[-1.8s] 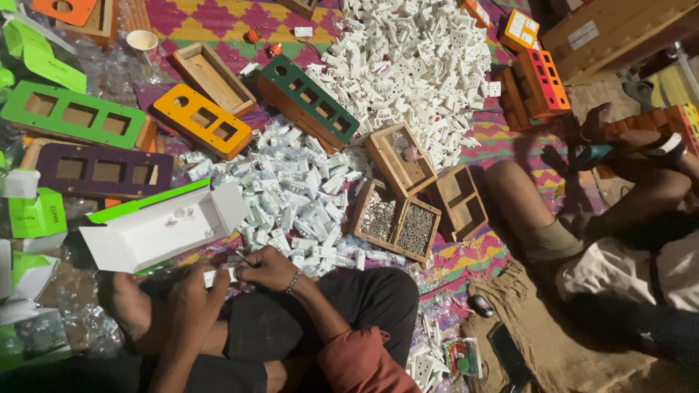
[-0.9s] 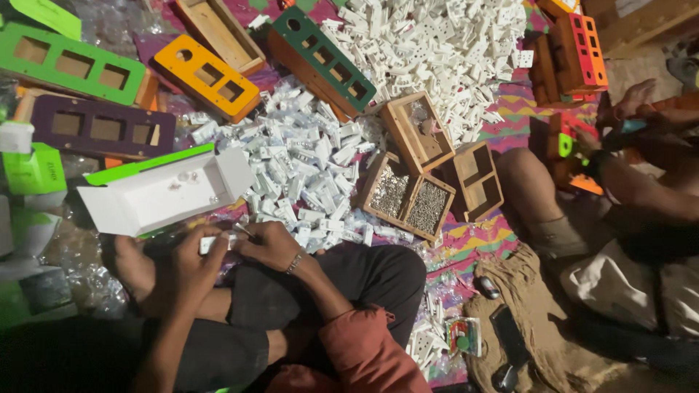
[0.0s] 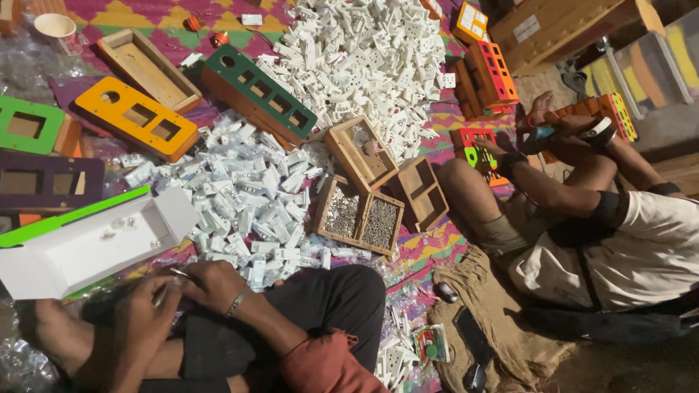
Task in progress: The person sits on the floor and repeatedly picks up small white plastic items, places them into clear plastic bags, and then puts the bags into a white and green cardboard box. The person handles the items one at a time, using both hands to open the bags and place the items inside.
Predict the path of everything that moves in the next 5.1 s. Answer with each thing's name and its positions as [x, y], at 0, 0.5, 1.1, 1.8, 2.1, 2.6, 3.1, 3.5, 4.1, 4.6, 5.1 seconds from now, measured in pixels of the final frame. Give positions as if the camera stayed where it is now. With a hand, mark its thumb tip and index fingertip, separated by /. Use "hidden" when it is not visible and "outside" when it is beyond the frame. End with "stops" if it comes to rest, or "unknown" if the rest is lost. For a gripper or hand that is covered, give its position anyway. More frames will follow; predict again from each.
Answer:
small white plastic switch: [168, 288] [173, 281] [153, 289] [143, 290] [150, 287] [165, 287] [152, 303] [112, 302] [126, 297] [123, 303] [137, 300]
yellow-handled screwdriver: [180, 273] [197, 261] hidden hidden [197, 254] [200, 253] hidden hidden hidden hidden hidden
clear plastic wrapper: [180, 279] [182, 278] [177, 280] [172, 283] [179, 279] [188, 277] [154, 279] [149, 275] [147, 283] [150, 280] [163, 275]
left hand: [175, 283]/[172, 277] [162, 276]/[168, 267] [176, 277]/[169, 275] [149, 273]/[142, 268] [172, 279]/[152, 265] [186, 285]/[175, 274] [162, 292]/[162, 272] [152, 283]/[146, 268] [140, 279]/[130, 267] [148, 288]/[135, 285] [156, 291]/[139, 285]
right hand: [178, 284]/[186, 277] [182, 270]/[176, 274] [181, 276]/[192, 275] [194, 277]/[197, 288] [198, 274]/[199, 282] [192, 269]/[196, 277] [164, 268]/[157, 254] [144, 290]/[153, 270] [154, 287]/[148, 277] [166, 281]/[158, 266] [177, 270]/[174, 261]

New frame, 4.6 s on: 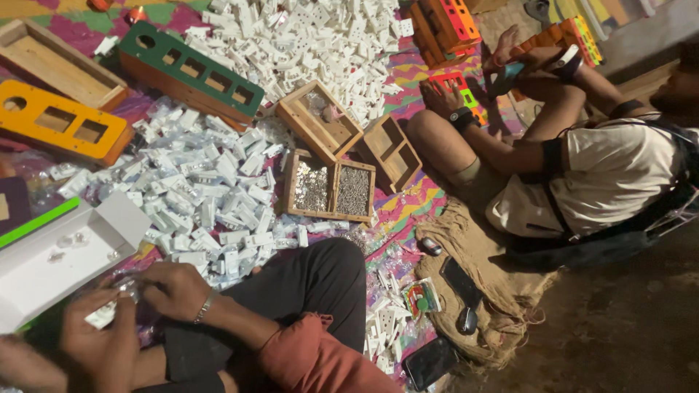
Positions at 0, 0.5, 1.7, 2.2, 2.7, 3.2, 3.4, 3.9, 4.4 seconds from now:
small white plastic switch: [102, 316] [114, 311] [153, 312] [162, 305] [118, 313] [135, 289] [167, 287] hidden hidden
clear plastic wrapper: [124, 288] [135, 281] [138, 297] [126, 278] [163, 298] [150, 353] stops
left hand: [125, 296]/[110, 296] [132, 298]/[113, 294] [122, 287]/[148, 284] [131, 285]/[149, 281] [74, 303]/[102, 296] [92, 292]/[117, 272] [129, 291]/[161, 267] [200, 287]/[190, 256] [162, 273]/[157, 264]
right hand: [139, 286]/[127, 272] [149, 273]/[144, 265] [165, 307]/[178, 301] [140, 279]/[147, 250] [190, 301]/[187, 295] [151, 319]/[143, 272] [177, 302]/[175, 274] [243, 204]/[255, 191] [207, 257]/[197, 235]

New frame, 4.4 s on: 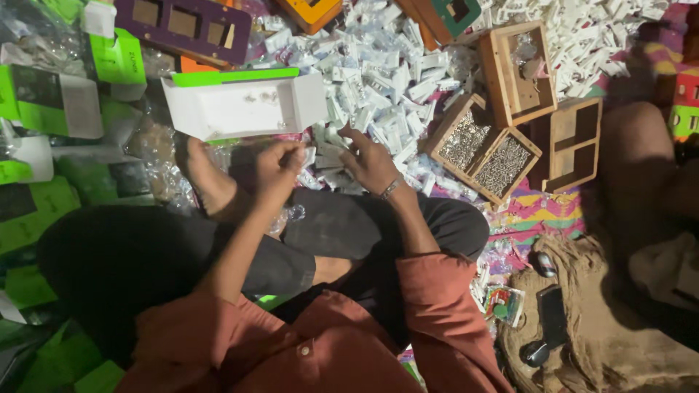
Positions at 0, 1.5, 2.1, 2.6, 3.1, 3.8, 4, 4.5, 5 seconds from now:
yellow-handled screwdriver: hidden hidden hidden hidden hidden hidden hidden [350, 133] [346, 168]
left hand: [304, 151]/[303, 141] [308, 151]/[308, 139] [305, 151]/[306, 137] [312, 156]/[303, 137] [315, 154]/[306, 139] [318, 158]/[316, 151] [314, 155]/[310, 146] [310, 159]/[310, 149] [316, 161]/[310, 150]
right hand: [343, 157]/[343, 134] [319, 162]/[321, 162] [313, 161]/[318, 156] [321, 153]/[317, 146] [323, 149]/[326, 152] [321, 145]/[322, 151] [318, 138]/[318, 147] [336, 125]/[332, 144] [347, 121]/[341, 139]

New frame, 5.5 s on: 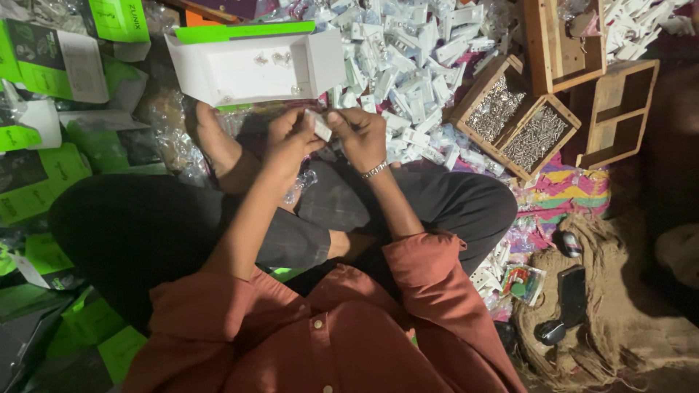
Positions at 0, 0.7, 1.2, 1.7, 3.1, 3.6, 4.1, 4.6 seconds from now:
small white plastic switch: hidden hidden hidden hidden hidden [341, 133] [331, 103] [326, 108]
left hand: [314, 117]/[320, 115] [328, 125]/[328, 117] [325, 128]/[326, 116] [322, 129]/[326, 124] [337, 136]/[335, 112] [333, 139]/[328, 124] [328, 117]/[331, 100] [325, 116]/[330, 101]
right hand: [333, 109]/[331, 114] [335, 102]/[327, 110] [330, 102]/[328, 101] [370, 83]/[359, 92] [533, 72]/[526, 43] [370, 125]/[372, 99] [358, 113]/[360, 103] [337, 116]/[339, 111]

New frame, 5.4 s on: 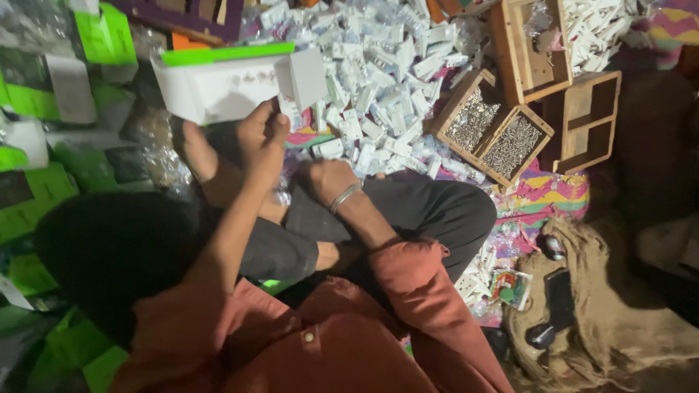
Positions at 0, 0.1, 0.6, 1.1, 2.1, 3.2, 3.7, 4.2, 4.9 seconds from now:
small white plastic switch: [288, 112] [294, 118] [292, 127] [291, 127] [296, 133] [291, 130] [303, 139] [293, 128] [289, 136]
yellow-handled screwdriver: hidden hidden [313, 127] hidden hidden [327, 130] hidden hidden hidden
left hand: [286, 119]/[289, 107] [291, 124]/[289, 113] [291, 130]/[297, 122] [304, 129]/[299, 124] [314, 136]/[309, 115] [306, 126]/[300, 112] [310, 138]/[307, 128] [290, 122]/[285, 112] [302, 132]/[294, 111]
right hand: [304, 167]/[310, 159] [303, 159]/[312, 152] [302, 138]/[307, 141] [305, 134]/[310, 130] [321, 124]/[322, 129] [313, 135]/[311, 138] [321, 128]/[319, 127] [300, 139]/[303, 136] [309, 127]/[314, 138]

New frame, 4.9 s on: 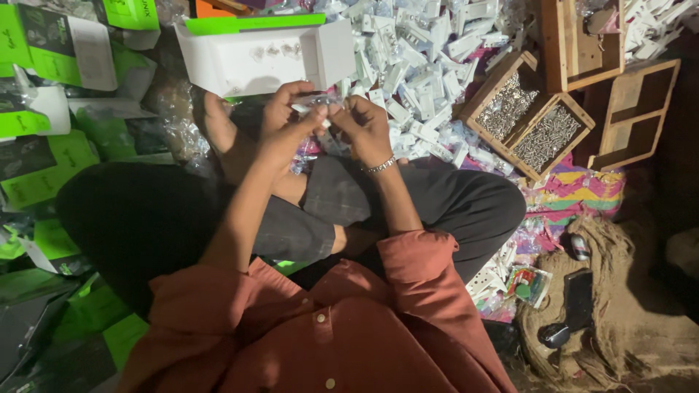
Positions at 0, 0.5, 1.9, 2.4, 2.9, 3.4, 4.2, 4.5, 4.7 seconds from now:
small white plastic switch: [311, 112] [284, 100] [296, 132] hidden hidden hidden hidden [321, 128] [327, 144]
yellow-handled screwdriver: hidden [380, 143] hidden [378, 146] [377, 146] [367, 134] [348, 111] hidden hidden
clear plastic wrapper: [325, 105] [405, 91] [314, 149] [308, 147] [307, 145] [298, 149] [331, 135] hidden hidden
left hand: [325, 110]/[317, 87] [287, 100]/[289, 71] [314, 134]/[311, 131] [300, 135]/[296, 137] [295, 135]/[294, 134] [284, 125]/[285, 128] [332, 147]/[325, 132] [290, 93]/[322, 88] [289, 93]/[324, 89]
right hand: [332, 104]/[336, 116] [404, 82]/[394, 77] [337, 149]/[338, 140] [319, 159]/[319, 137] [314, 151]/[320, 142] [314, 154]/[317, 148] [331, 102]/[337, 93] [315, 137]/[324, 106] [328, 138]/[334, 120]

